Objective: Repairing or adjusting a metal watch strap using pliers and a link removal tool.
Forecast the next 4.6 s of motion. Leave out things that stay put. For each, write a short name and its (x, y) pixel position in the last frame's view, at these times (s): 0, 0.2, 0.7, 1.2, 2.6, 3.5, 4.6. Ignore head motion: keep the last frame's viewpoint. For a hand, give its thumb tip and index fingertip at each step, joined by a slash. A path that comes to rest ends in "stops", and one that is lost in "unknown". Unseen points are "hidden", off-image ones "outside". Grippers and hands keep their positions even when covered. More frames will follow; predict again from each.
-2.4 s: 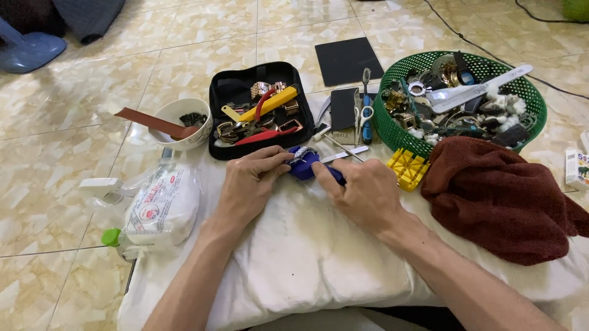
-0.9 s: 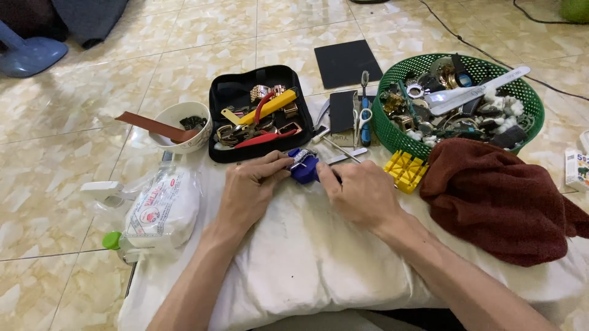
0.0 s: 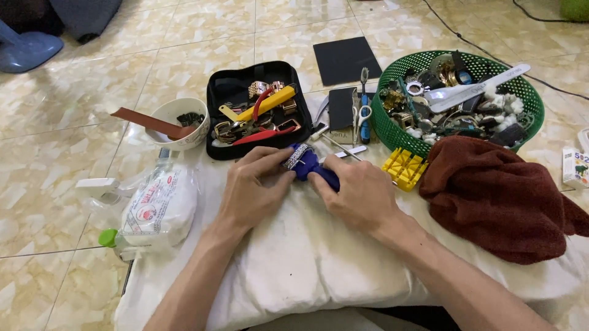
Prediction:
left hand: (296, 175)/(295, 151) (291, 172)/(300, 167) (293, 170)/(297, 160) (287, 171)/(284, 151) (293, 149)/(292, 143) (294, 144)/(292, 144) (295, 142)/(294, 143)
right hand: (315, 176)/(328, 176) (315, 177)/(328, 180) (311, 179)/(325, 180) (313, 174)/(322, 171) (315, 168)/(317, 159) (311, 179)/(316, 161) (314, 174)/(316, 170)

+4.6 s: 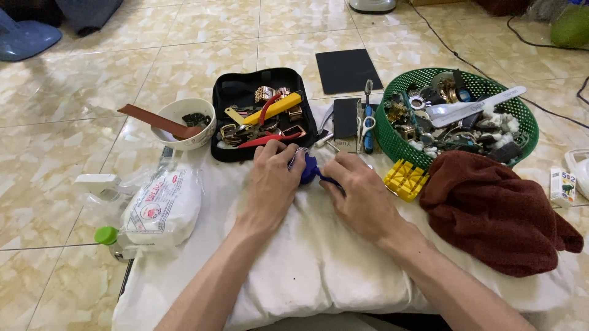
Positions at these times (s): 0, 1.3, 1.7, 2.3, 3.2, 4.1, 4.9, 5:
silver metal watch strap: (297, 154) (301, 159) (304, 155) (306, 160) (305, 158) (292, 162) (281, 159) (279, 158)
left hand: (304, 149)/(302, 150) (297, 145)/(303, 147) (302, 154)/(304, 143) (310, 176)/(301, 146) (300, 170)/(299, 156) (286, 159)/(287, 141) (275, 149)/(272, 134) (272, 148)/(270, 136)
right hand: (322, 181)/(323, 177) (324, 180)/(327, 172) (323, 185)/(325, 174) (330, 161)/(319, 147) (322, 161)/(318, 146) (300, 182)/(299, 167) (306, 177)/(318, 158) (302, 191)/(320, 154)

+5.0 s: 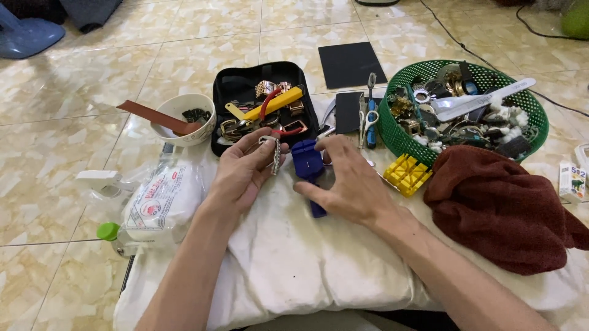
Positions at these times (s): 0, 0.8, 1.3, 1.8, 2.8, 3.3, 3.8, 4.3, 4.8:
blue link removal tool: (311, 171) (333, 127) (341, 138) stops
silver metal watch strap: (276, 154) (275, 153) (272, 154) (274, 154) (267, 181) (281, 174) (285, 166) (284, 158) (288, 157)
red-handled pliers: (265, 106) (265, 106) (274, 110) (287, 123) (286, 146) (295, 138) (313, 132) (313, 157) (320, 162)
left hand: (269, 143)/(267, 131) (268, 143)/(270, 133) (268, 143)/(268, 130) (272, 145)/(272, 134) (286, 154)/(285, 138) (273, 189)/(289, 131) (283, 164)/(284, 140) (277, 156)/(278, 135) (280, 157)/(275, 143)
right hand: (299, 187)/(317, 149) (321, 144)/(326, 122) (290, 145)/(291, 145) (289, 138)/(294, 138) (300, 176)/(287, 125) (308, 150)/(285, 118) (305, 141)/(287, 137) (308, 165)/(305, 159) (315, 164)/(326, 164)

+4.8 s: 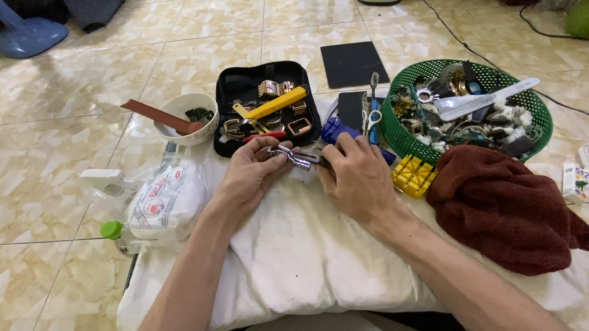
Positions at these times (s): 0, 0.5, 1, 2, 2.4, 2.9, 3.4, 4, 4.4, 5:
left hand: (283, 156)/(278, 142) (289, 161)/(281, 144) (288, 161)/(281, 145) (293, 161)/(290, 149) (294, 160)/(292, 149) (293, 160)/(292, 149) (295, 163)/(294, 149) (293, 163)/(291, 152) (293, 161)/(291, 150) (291, 166)/(293, 155)
right hand: (318, 163)/(329, 163) (322, 163)/(330, 158) (322, 166)/(330, 162) (322, 163)/(330, 163) (323, 161)/(331, 164) (326, 164)/(329, 160) (326, 163)/(330, 162) (329, 165)/(330, 167) stops

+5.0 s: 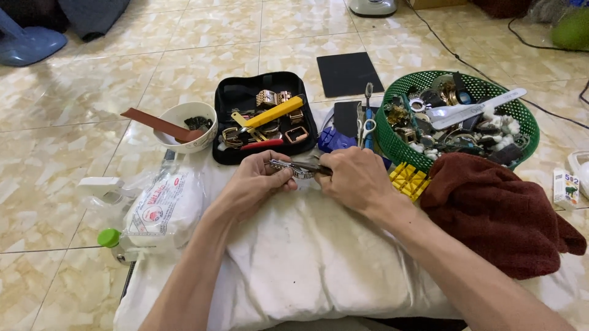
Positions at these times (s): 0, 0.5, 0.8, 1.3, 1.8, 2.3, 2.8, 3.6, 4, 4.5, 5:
left hand: (290, 172)/(291, 161) (290, 170)/(289, 158) (291, 168)/(288, 158) (294, 173)/(295, 162) (293, 171)/(291, 160) (294, 171)/(291, 160) (292, 166)/(294, 151) (276, 170)/(290, 157) (287, 165)/(290, 155) (288, 158)/(290, 152) (286, 153)/(295, 153)
right hand: (330, 172)/(330, 176) (325, 168)/(328, 174) (326, 170)/(327, 173) (328, 172)/(322, 171) (326, 170)/(326, 168) (325, 169)/(327, 171) (320, 164)/(326, 168) stops

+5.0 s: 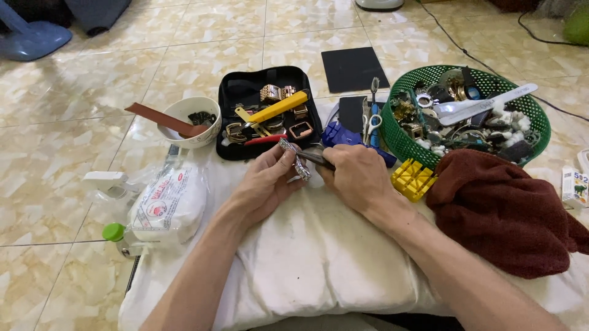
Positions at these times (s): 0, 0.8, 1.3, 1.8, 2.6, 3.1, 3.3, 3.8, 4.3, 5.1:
silver metal watch strap: (295, 159) (295, 157) (293, 155) (290, 153) (299, 162) (306, 165) (311, 162) (305, 161) (311, 146) (310, 141)
red-handled pliers: (324, 162) (324, 161) (325, 164) (323, 189) stops
left hand: (290, 149)/(300, 149) (292, 152)/(297, 153) (286, 148)/(290, 153) (295, 146)/(286, 147) (311, 171)/(298, 159) (281, 159)/(281, 146) (277, 161)/(280, 152) (286, 163)/(287, 158) (303, 162)/(306, 156) (312, 165)/(314, 157)
right hand: (322, 165)/(331, 169) (318, 164)/(327, 172) (316, 172)/(328, 169) (303, 178)/(316, 160) (313, 169)/(313, 161) (319, 169)/(315, 164) (325, 164)/(319, 160) (319, 164)/(316, 158) (322, 152)/(316, 148) (324, 143)/(315, 152)

